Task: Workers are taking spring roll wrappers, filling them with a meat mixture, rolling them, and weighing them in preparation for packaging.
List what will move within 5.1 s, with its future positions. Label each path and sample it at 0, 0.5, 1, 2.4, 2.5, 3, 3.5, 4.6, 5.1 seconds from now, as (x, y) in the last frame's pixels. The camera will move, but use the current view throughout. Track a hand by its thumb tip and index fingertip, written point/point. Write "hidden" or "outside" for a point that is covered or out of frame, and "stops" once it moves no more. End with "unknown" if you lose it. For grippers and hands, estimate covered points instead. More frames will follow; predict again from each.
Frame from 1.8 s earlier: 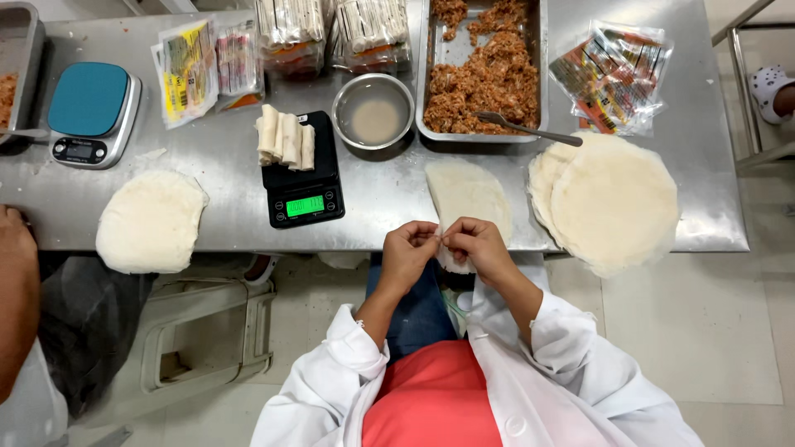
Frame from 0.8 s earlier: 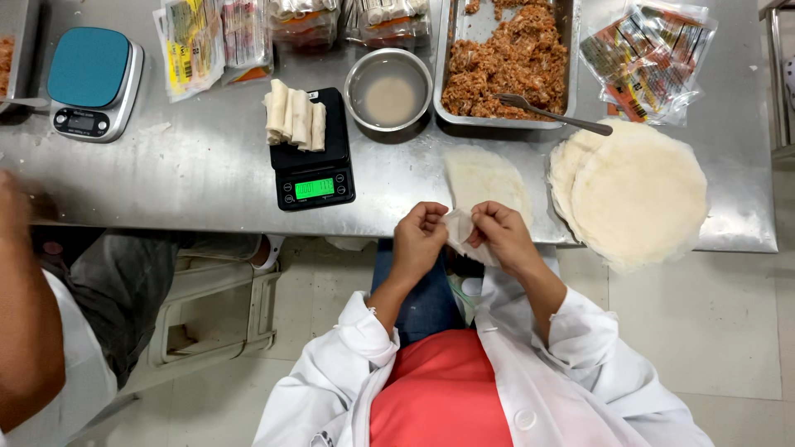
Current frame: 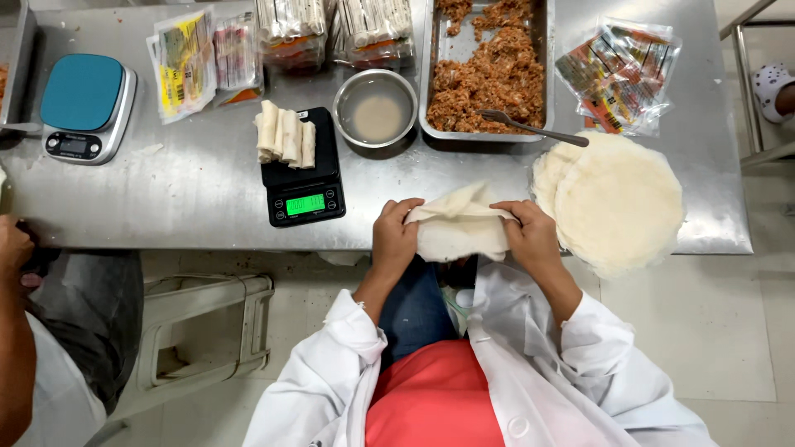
thin round spring roll wrapper: (457, 227) (447, 232) (449, 207) (442, 228) (448, 221) (444, 233) (459, 230) (458, 230) (453, 205)
thin round spring roll wrapper: hidden hidden hidden hidden hidden hidden (567, 207) (613, 201) (613, 201)
thin round spring roll wrapper: hidden (500, 228) (620, 202) (615, 205) (615, 205) (615, 205) hidden hidden hidden
left hand: (409, 222)/(420, 199) (407, 197)/(410, 212) (424, 187)/(407, 182) (401, 224)/(411, 215) (413, 226)/(422, 219) (399, 211)/(401, 195) (403, 188)/(401, 208) (426, 201)/(423, 202) (440, 213)/(442, 200)
right hand: (500, 221)/(489, 207) (531, 191)/(525, 195) (650, 209)/(687, 189) (450, 220)/(445, 210) (434, 227)/(439, 207) (475, 202)/(469, 199) (620, 166)/(611, 186) (491, 197)/(494, 190) (467, 211)/(484, 171)

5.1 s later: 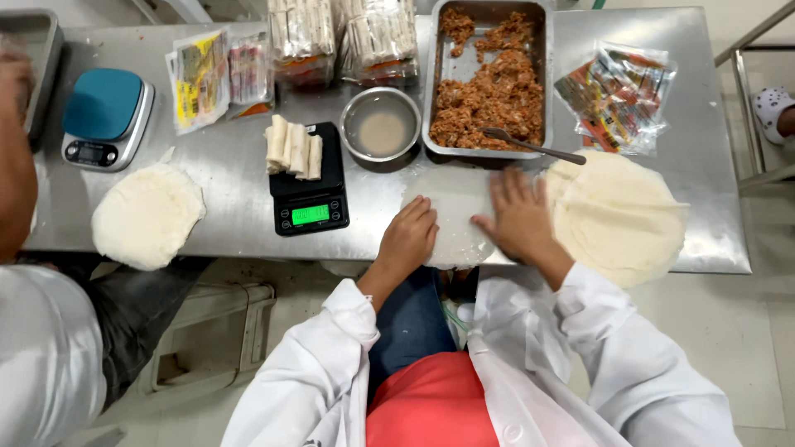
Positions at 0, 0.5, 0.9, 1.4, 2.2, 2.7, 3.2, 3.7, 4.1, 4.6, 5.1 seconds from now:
metal fork: (533, 147) (525, 121) (512, 144) (522, 144) (519, 143) (530, 138) stops
thin round spring roll wrapper: (455, 217) (466, 215) (466, 215) (466, 215) (470, 207) (451, 217) (447, 208) (462, 212) (447, 213) (450, 218) (445, 211)
left hand: (441, 224)/(443, 212) (489, 231)/(473, 174) unknown
right hand: (468, 223)/(485, 185) (548, 131)/(553, 132) (524, 144)/(523, 140) (531, 151)/(531, 145) (539, 154)/(524, 142) (452, 238)/(453, 228) (449, 228)/(444, 220) (487, 225)/(477, 208) (451, 237)/(440, 226) (475, 200)/(469, 162) (450, 224)/(445, 182)

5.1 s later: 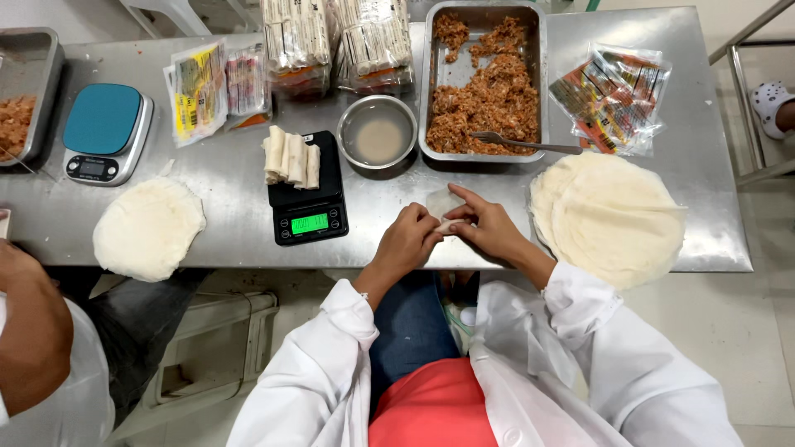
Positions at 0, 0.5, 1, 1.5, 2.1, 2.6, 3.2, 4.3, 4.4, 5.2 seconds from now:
thin round spring roll wrapper: (445, 219) (448, 216) (445, 207) (416, 241) (412, 244) (425, 229) (434, 257) (293, 151) (306, 162) (306, 162)
thin round spring roll wrapper: (615, 219) (615, 219) (615, 219) (615, 219) (615, 219) (615, 219) (615, 219) (615, 219) (615, 219) (453, 228)
left hand: (444, 232)/(434, 225) (444, 218)/(438, 215) (442, 209)/(441, 200) (405, 243)/(409, 232) (399, 264)/(405, 251) (435, 259)/(425, 210) (428, 259)/(430, 245) (352, 173)/(314, 165) (385, 192)/(362, 181) (430, 209)/(428, 198)
right hand: (451, 231)/(445, 189) (454, 220)/(445, 187) (452, 215)/(438, 190) (393, 183)/(394, 140) (441, 220)/(416, 214) (456, 224)/(439, 218) (448, 266)/(438, 241) (606, 231)/(604, 226) (571, 226)/(572, 220) (472, 206)/(481, 205)

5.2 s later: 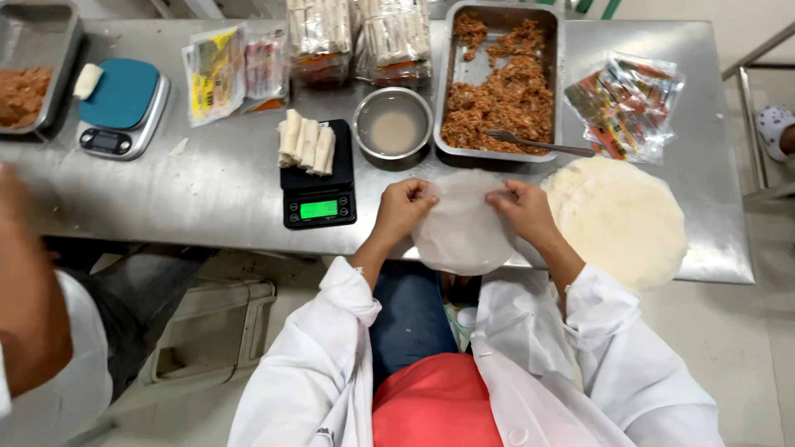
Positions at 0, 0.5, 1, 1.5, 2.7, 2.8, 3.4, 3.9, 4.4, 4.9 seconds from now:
metal fork: (538, 144) (538, 144) (544, 140) (529, 149) (556, 148) (558, 143) (552, 152) (520, 188) (527, 142) (544, 151)
thin round spring roll wrapper: (463, 223) (467, 217) (463, 213) (463, 213) (463, 213) (463, 213) (463, 213) (463, 213) (479, 203) (462, 211)
left hand: (441, 204)/(439, 193) (446, 226)/(440, 216) (490, 271)/(477, 202) (457, 261)/(463, 252) (436, 252)/(438, 249) (435, 253)/(438, 249) (441, 252)/(441, 249) (441, 249)/(443, 245) (461, 196)/(462, 172) (448, 225)/(446, 215)
right hand: (482, 204)/(492, 203) (502, 212)/(519, 178) (555, 146)/(555, 144) (553, 158)/(550, 153) (580, 148)/(570, 149) (581, 146)/(572, 146) (573, 157)/(570, 152) (545, 203)/(536, 192) (532, 151)/(524, 153) (468, 228)/(465, 216)

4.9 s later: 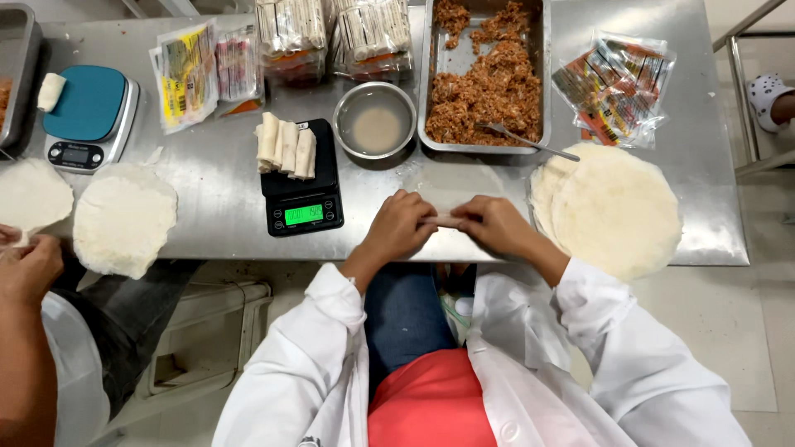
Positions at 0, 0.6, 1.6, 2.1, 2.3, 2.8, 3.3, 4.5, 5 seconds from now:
thin round spring roll wrapper: (450, 209) (448, 199) (457, 214) (451, 206) (453, 204) (456, 197) (426, 225) (440, 218) (442, 231)
left hand: (436, 224)/(434, 213) (438, 212)/(446, 204) (451, 234)/(447, 222) (451, 220)/(444, 208) (445, 212)/(443, 208) (453, 206)/(453, 194) (422, 223)/(425, 216) (449, 256)/(438, 206) (437, 234)/(439, 216)
right hand: (457, 226)/(454, 213) (458, 217)/(446, 207) (475, 203)/(467, 167) (458, 216)/(453, 178) (459, 222)/(443, 198) (464, 201)/(457, 165) (430, 220)/(415, 185) (470, 203)/(446, 198) (451, 234)/(448, 208)

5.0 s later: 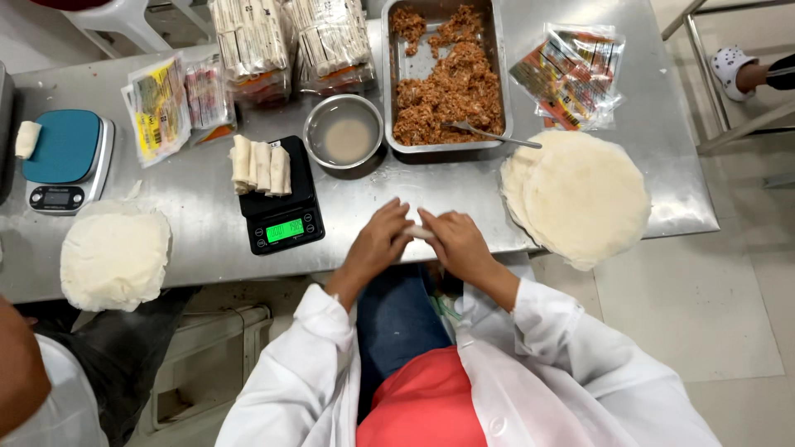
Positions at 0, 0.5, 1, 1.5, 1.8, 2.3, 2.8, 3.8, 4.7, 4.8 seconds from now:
metal fork: (494, 135) (494, 135) (494, 135) (494, 135) (494, 135) (494, 135) (482, 135) (456, 220) (478, 138) (478, 137)
thin round spring roll wrapper: (417, 232) (281, 149) (256, 162) hidden hidden hidden hidden hidden hidden hidden
thin round spring roll wrapper: (585, 199) (585, 199) (585, 199) (440, 249) (444, 235) (423, 214) stops
left hand: (414, 235)/(414, 218) (286, 164)/(276, 157) (376, 216)/(368, 208) (406, 192)/(418, 208) (431, 223)/(423, 216) (417, 226)/(420, 219) (463, 225)/(431, 177) (424, 256)/(422, 252) stops
right hand: (427, 234)/(420, 209) (551, 222)/(560, 198) (568, 218)/(565, 223) (434, 269)/(435, 264) (461, 227)/(459, 202) (430, 233)/(422, 200) (503, 136)/(512, 133) (485, 218)/(474, 211) (492, 173)/(478, 168) (498, 166)/(484, 158)

